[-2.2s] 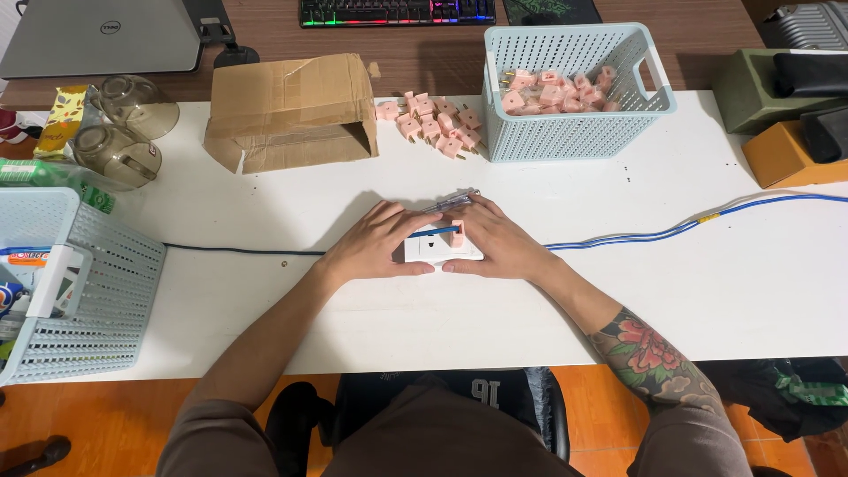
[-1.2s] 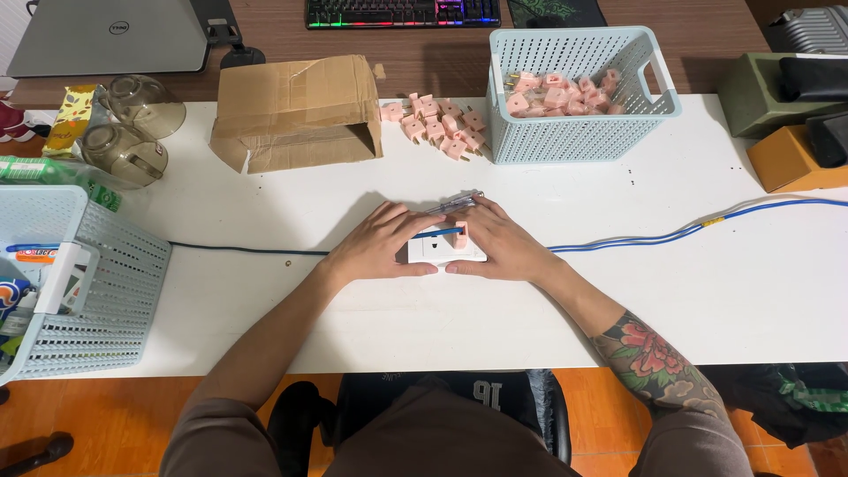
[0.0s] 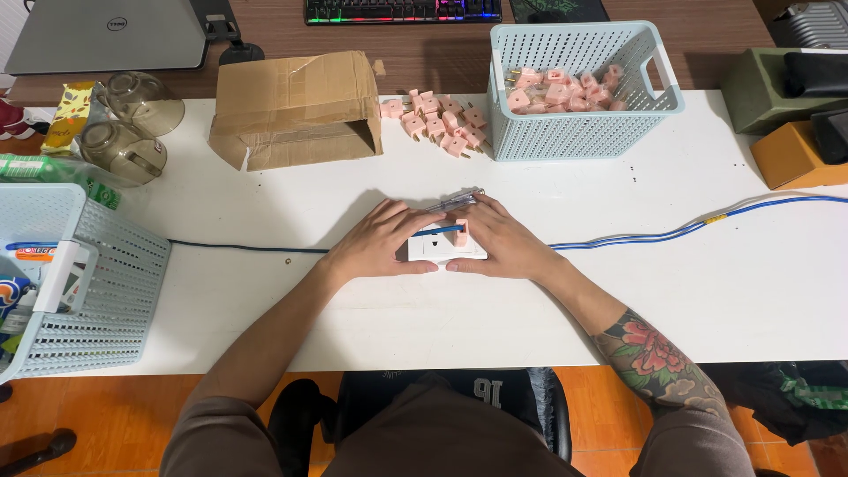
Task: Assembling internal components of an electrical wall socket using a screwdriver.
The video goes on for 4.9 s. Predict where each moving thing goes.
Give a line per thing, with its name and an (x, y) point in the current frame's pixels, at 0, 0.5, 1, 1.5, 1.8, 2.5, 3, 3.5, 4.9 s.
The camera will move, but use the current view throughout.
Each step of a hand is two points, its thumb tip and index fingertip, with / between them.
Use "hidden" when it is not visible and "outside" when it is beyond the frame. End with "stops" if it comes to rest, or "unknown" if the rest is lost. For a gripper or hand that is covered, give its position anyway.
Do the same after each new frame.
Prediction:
right hand: (446, 269)/(445, 223) (445, 268)/(445, 223) (470, 241)/(470, 187) (562, 397)/(580, 378) (576, 393)/(566, 377) (596, 390)/(573, 380) (599, 393)/(577, 382) (592, 381)/(577, 366) (632, 392)/(591, 371)

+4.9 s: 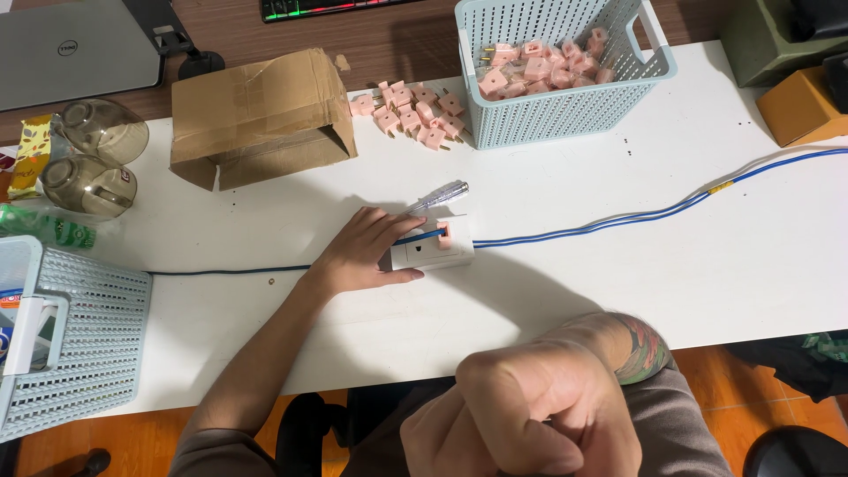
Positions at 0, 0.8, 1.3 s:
right hand: outside/(548, 455) outside/(532, 443) outside/(547, 457)

